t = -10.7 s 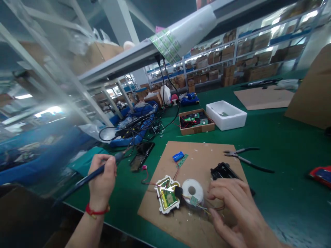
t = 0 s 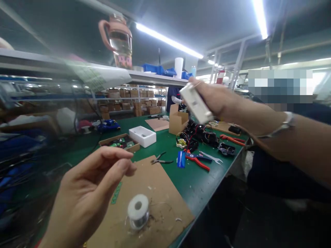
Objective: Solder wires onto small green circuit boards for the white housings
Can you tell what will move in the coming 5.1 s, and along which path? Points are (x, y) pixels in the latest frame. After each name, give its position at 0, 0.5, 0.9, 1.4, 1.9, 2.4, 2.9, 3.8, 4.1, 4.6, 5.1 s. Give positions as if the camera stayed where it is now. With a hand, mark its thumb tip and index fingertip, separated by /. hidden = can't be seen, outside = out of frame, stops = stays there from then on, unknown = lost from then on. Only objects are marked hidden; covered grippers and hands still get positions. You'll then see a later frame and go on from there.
white housing with circuit board and blue battery: hidden (137, 164) (139, 172) (135, 170) (138, 172) stops
red and blue wire stripper: (195, 158) (195, 158) (195, 158) (195, 158) (195, 158) (195, 158) (195, 158) (195, 158) (195, 158) (194, 158) (163, 150)
left hand: (132, 158)/(131, 157) (132, 160)/(131, 155) (127, 168)/(133, 166) (127, 169)/(129, 164) (138, 165)/(139, 166) (137, 165)/(137, 168) (136, 165)/(136, 169) (139, 167)/(138, 171) (138, 166)/(137, 171) (137, 168)/(136, 171) (136, 166)/(135, 170)

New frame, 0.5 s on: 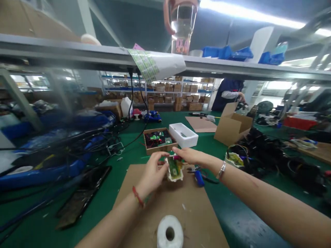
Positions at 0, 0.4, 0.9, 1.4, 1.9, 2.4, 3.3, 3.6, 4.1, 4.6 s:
white housing with circuit board and blue battery: (175, 169) (174, 176) (172, 173) (175, 179) stops
red and blue wire stripper: (256, 190) (256, 190) (256, 190) (256, 190) (256, 190) (256, 190) (256, 190) (256, 190) (258, 191) (213, 166)
left hand: (170, 162)/(170, 155) (164, 168)/(169, 167) (163, 169)/(166, 164) (176, 171)/(177, 172) (175, 171)/(174, 173) (174, 170)/(173, 174) (177, 174)/(175, 177) (175, 171)/(174, 177) (174, 173)/(171, 174) (173, 170)/(172, 173)
right hand: (171, 154)/(175, 158) (179, 167)/(177, 167) (173, 184)/(174, 182) (176, 167)/(177, 172) (181, 167)/(177, 166) (180, 174)/(174, 169) (178, 175)/(178, 177) (194, 155)/(191, 154) (270, 210)/(273, 193) (229, 175)/(211, 178)

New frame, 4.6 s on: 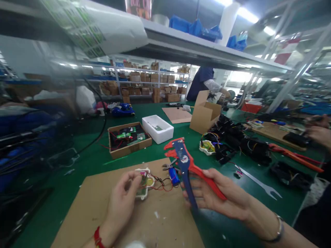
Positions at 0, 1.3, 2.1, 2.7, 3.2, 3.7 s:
white housing with circuit board and blue battery: (143, 183) (139, 184) (141, 184) (147, 192) (155, 203) (155, 200)
red and blue wire stripper: (185, 163) (163, 177) (166, 175) (226, 180) (227, 185) (227, 185)
left hand: (141, 176)/(141, 178) (139, 177)/(140, 181) (140, 174)/(141, 178) (150, 181)/(149, 184) (151, 184)/(151, 188) (149, 182)/(149, 187)
right hand: (201, 171)/(184, 177) (175, 178)/(162, 195) (183, 189)/(165, 189) (229, 191)/(231, 174) (148, 196)/(148, 190) (153, 193)/(156, 195)

